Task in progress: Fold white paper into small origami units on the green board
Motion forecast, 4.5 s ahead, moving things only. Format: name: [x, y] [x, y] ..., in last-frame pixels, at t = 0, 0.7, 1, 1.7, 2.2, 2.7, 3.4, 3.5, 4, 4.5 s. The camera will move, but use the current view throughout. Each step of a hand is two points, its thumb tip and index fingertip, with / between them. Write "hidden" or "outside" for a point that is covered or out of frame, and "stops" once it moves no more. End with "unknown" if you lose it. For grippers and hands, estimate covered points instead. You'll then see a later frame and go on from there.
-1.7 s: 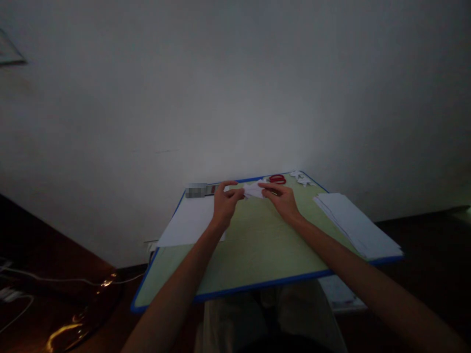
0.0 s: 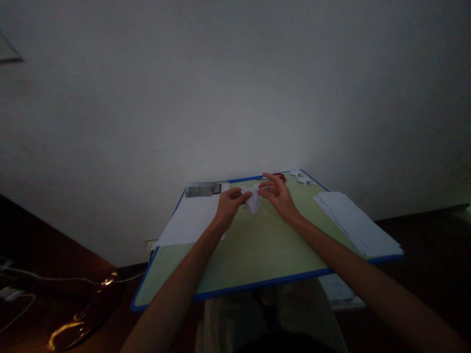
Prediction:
right hand: [258, 190]/[262, 175] [254, 196]/[256, 192] [255, 195]/[257, 193] [254, 196]/[256, 196] [250, 200]/[254, 198] [250, 202]/[253, 199] [255, 193]/[256, 197] stops

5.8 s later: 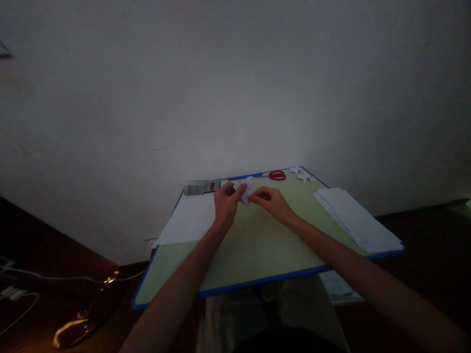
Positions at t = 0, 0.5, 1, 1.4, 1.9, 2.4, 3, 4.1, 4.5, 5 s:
folded white paper origami piece: [245, 191] [245, 189] [247, 192] [248, 194] [250, 196] [253, 197] [254, 193] [255, 183] stops
left hand: [246, 185]/[243, 189] [246, 184]/[242, 189] [248, 185]/[245, 189] [249, 186]/[246, 190] [252, 187]/[248, 190] [254, 190]/[248, 196] [251, 187]/[250, 187] [254, 189]/[251, 190] [253, 190]/[251, 193] [256, 194]/[252, 189]
right hand: [249, 198]/[252, 200] [247, 200]/[251, 205] [249, 198]/[252, 197] [252, 193]/[254, 200] [253, 191]/[255, 198] [255, 190]/[259, 192] [260, 183]/[261, 189] [255, 188]/[259, 192] stops

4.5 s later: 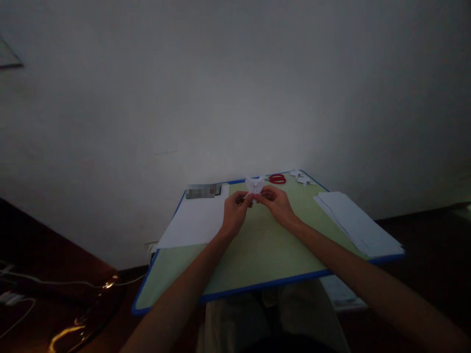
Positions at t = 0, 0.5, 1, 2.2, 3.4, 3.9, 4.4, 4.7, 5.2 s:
folded white paper origami piece: [255, 187] [256, 185] [256, 186] [255, 188] [249, 196] [246, 197] stops
left hand: [254, 194]/[253, 197] [258, 198]/[253, 193] [260, 201]/[253, 193] [256, 203]/[252, 192] [251, 193]/[249, 195] [248, 194]/[246, 197] [249, 195]/[245, 192] stops

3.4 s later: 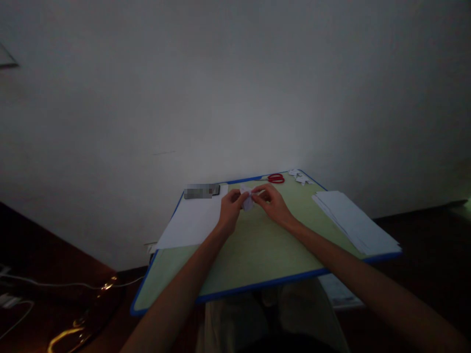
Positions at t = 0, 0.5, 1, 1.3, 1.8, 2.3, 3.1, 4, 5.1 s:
left hand: [250, 193]/[247, 195] [247, 193]/[245, 197] [248, 194]/[243, 192] [246, 194]/[241, 191] [247, 195]/[241, 191] [247, 194]/[241, 191] [251, 194]/[240, 189] [250, 193]/[241, 187] [258, 203]/[253, 199]
right hand: [252, 195]/[253, 193] [252, 198]/[253, 198] [252, 198]/[253, 197] [252, 201]/[250, 198] [252, 201]/[251, 200] [252, 201]/[250, 201] [255, 193]/[256, 193] [256, 192]/[258, 195] [259, 188]/[267, 183]

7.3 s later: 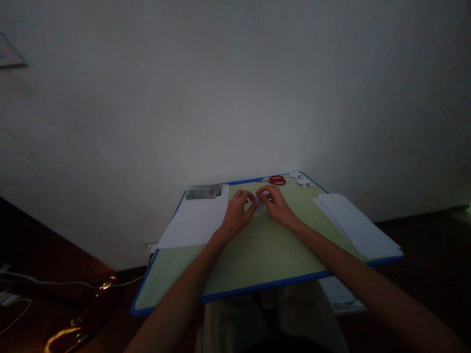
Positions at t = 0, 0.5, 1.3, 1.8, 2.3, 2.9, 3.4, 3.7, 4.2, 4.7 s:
left hand: [256, 203]/[255, 202] [256, 203]/[256, 202] [254, 199]/[255, 198] [252, 199]/[248, 196] [252, 198]/[246, 192] [254, 198]/[243, 187] [254, 196]/[248, 197] [251, 195]/[245, 195] [252, 193]/[248, 194] [246, 191]/[245, 193]
right hand: [259, 194]/[258, 194] [259, 193]/[258, 193] [258, 193]/[257, 193] [256, 195]/[256, 194] [256, 195]/[256, 195] [257, 194]/[256, 191] [257, 195]/[259, 184] [254, 196]/[258, 194] stops

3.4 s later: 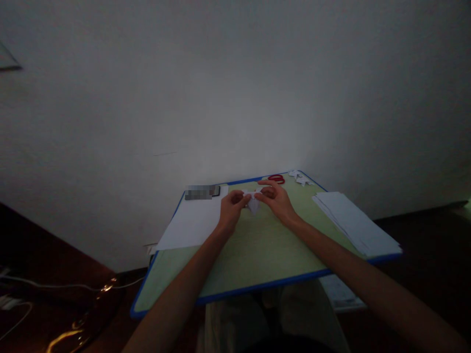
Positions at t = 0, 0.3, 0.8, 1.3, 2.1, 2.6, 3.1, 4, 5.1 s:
folded white paper origami piece: [252, 200] [252, 200] [253, 199] [250, 197] [244, 192] [238, 190] [243, 192] stops
left hand: [252, 196]/[247, 197] [250, 195]/[244, 195] [250, 193]/[247, 194] [244, 191]/[244, 193] [250, 196]/[243, 198] [243, 195]/[234, 197] [238, 201]/[232, 182] [241, 191]/[241, 194] [247, 197]/[242, 194]
right hand: [255, 195]/[258, 184] [253, 196]/[256, 194] [256, 193]/[258, 193] [257, 191]/[257, 192] [251, 185]/[251, 187] [243, 194]/[242, 194] [249, 191]/[248, 188] [243, 192]/[245, 196] [252, 185]/[249, 179]

